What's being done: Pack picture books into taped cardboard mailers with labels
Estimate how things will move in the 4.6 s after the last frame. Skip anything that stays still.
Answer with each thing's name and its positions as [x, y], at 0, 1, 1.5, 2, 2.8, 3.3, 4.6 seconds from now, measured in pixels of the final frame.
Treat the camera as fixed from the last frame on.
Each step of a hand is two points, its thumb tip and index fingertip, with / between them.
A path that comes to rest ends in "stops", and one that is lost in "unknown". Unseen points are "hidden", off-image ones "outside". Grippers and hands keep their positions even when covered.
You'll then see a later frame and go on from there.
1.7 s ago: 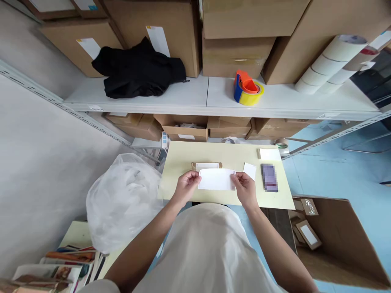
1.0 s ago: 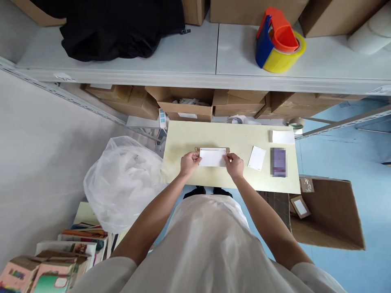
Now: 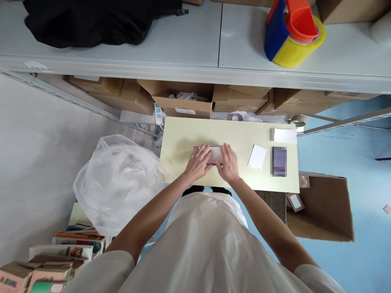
white shipping label: [214, 155] [217, 155] [235, 175] [303, 205] [289, 196] stops
small taped cardboard mailer: [213, 155] [215, 157] [241, 180] [307, 209] [287, 195] stops
left hand: [209, 165]/[211, 155] [203, 164]/[197, 151] [248, 188]/[241, 170] [362, 236]/[354, 209] unknown
right hand: [216, 161]/[220, 147] [227, 166]/[230, 159] [279, 208]/[276, 202] unknown

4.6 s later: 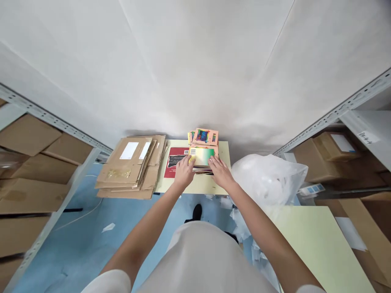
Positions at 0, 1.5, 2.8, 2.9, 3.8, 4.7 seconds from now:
green and yellow picture book: [202, 156] outside outside outside outside outside
left hand: [192, 172]/[196, 162] [287, 259]/[281, 250] outside outside outside outside
right hand: [214, 175]/[207, 162] outside/[325, 286] outside outside outside outside

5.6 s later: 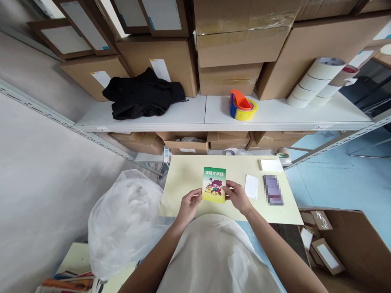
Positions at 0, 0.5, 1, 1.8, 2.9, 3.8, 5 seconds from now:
green and yellow picture book: [214, 185] [203, 186] [180, 170] [178, 165] stops
orange and blue tape dispenser with yellow tape: [243, 106] [243, 106] [243, 106] hidden [245, 108] [238, 194] [234, 194]
left hand: [203, 195]/[202, 190] [194, 197]/[194, 190] [173, 178]/[175, 174] [171, 173]/[173, 168] [247, 115]/[237, 105] [233, 206]/[229, 193] [189, 234]/[189, 224]
right hand: [222, 186]/[219, 186] [209, 186]/[209, 184] [185, 170]/[185, 170] [183, 169]/[185, 164] [255, 112]/[258, 107] [241, 205]/[248, 197] [198, 200]/[195, 200]

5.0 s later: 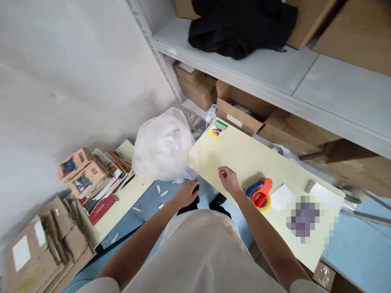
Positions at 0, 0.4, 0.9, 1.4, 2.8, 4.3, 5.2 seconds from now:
white foam wrapping sheet: hidden hidden [156, 150] [157, 125] [213, 163] [216, 164] [217, 162]
left hand: [198, 191]/[202, 184] [164, 162]/[167, 161] [156, 167]/[157, 163] [167, 137]/[156, 117] unknown
right hand: [220, 173]/[218, 170] [173, 163]/[169, 162] [160, 147]/[157, 147] [156, 117]/[157, 113] [243, 187]/[243, 184] [228, 184]/[234, 173] unknown

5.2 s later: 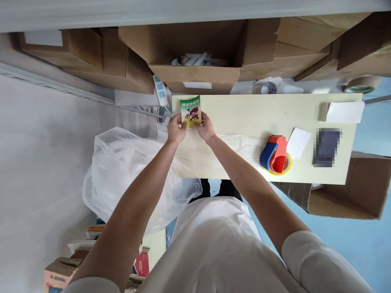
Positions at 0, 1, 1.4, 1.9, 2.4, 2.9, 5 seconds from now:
green and yellow picture book: [191, 112] [241, 161] [240, 161] [245, 162] [238, 158] [237, 156] [219, 154]
left hand: [187, 122]/[183, 113] [236, 179]/[242, 167] [235, 180]/[239, 166] [241, 170]/[245, 162] [227, 156]/[238, 163] [236, 160]/[234, 159] [213, 163]/[211, 159]

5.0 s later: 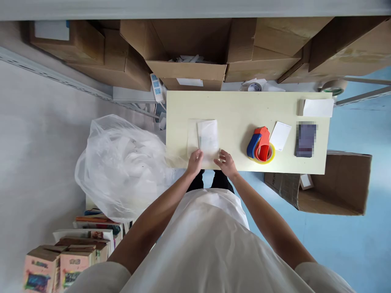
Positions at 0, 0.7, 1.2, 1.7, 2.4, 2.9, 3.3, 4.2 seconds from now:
green and yellow picture book: [208, 143] [209, 143] [204, 136] [179, 106] [178, 109] [178, 109] [178, 109] hidden
white foam wrapping sheet: [206, 141] [209, 140] [203, 133] [179, 102] [177, 104] [177, 104] [177, 104] hidden
left hand: [202, 152]/[202, 150] [204, 153]/[205, 156] [205, 152]/[199, 149] [178, 122]/[173, 120] [176, 175]/[179, 168] [156, 241]/[153, 229] outside outside
right hand: [214, 160]/[219, 151] [208, 165]/[210, 155] [210, 156]/[215, 144] [185, 128]/[188, 117] [208, 174]/[210, 163] [186, 191]/[184, 182] [141, 275]/[144, 262] outside

